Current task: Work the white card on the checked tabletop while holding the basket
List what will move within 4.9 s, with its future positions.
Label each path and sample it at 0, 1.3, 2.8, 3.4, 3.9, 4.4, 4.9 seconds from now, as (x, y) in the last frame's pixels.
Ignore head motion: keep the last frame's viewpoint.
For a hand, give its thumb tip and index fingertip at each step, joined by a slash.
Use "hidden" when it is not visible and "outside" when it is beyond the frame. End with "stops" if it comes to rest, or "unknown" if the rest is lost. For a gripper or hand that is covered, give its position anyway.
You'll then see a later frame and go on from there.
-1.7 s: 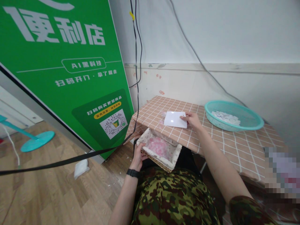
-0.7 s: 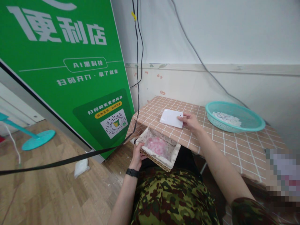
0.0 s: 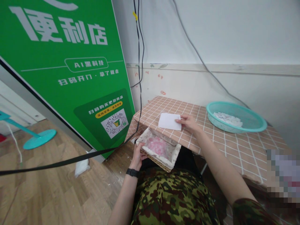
cloth-lined wicker basket: (158, 149) (158, 148) (158, 148) (156, 147) (155, 147) stops
left hand: (144, 142)/(143, 141) (144, 142)/(143, 141) (143, 142)/(142, 141) (142, 142)/(141, 142) (141, 142)/(140, 141) stops
right hand: (175, 121)/(175, 118) (178, 125)/(180, 122) (177, 119)/(179, 118) (176, 121)/(177, 120) (172, 118)/(174, 117) (169, 122)/(170, 120) (173, 117)/(175, 116)

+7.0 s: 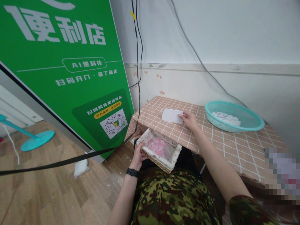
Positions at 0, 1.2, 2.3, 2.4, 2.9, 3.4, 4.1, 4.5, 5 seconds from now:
white card: (172, 116) (173, 121) (177, 113) (176, 114) (170, 115) (170, 117) (170, 117) (175, 119) (172, 123)
right hand: (177, 114)/(179, 115) (178, 118)/(181, 119) (182, 112)/(183, 114) (180, 112)/(182, 114) (175, 114)/(178, 118) (175, 115)/(179, 119) (175, 115)/(177, 116) (179, 117)/(184, 118) (174, 122)/(180, 121)

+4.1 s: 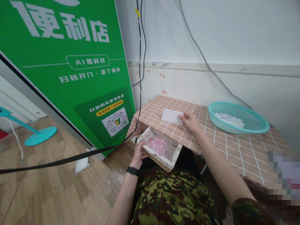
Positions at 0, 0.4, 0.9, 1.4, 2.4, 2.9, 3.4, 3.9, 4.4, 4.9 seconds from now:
right hand: (178, 115)/(179, 116) (181, 118)/(186, 119) (177, 122)/(182, 122) (175, 119)/(179, 120) (182, 113)/(183, 119) (177, 116)/(180, 119) (179, 114)/(182, 118) (179, 115)/(180, 116) (180, 115)/(182, 117) (180, 118)/(185, 120)

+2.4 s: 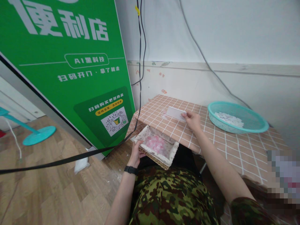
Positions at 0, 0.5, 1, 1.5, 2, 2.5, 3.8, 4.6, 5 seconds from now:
white card: (176, 114) (171, 117) (174, 115) (174, 116) (176, 116) (175, 120) (173, 120) (178, 120) (175, 121)
right hand: (182, 113)/(183, 118) (177, 115)/(180, 119) (179, 114)/(181, 118) (179, 115)/(180, 116) (180, 115)/(182, 117) (180, 117)/(185, 120) (177, 117)/(180, 118) (182, 116)/(187, 118) (180, 120)/(186, 120)

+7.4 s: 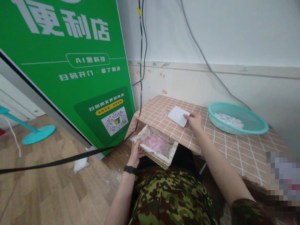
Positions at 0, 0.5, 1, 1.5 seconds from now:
white card: (179, 116) (173, 118) stops
right hand: (182, 114)/(186, 116) (178, 116)/(181, 118) stops

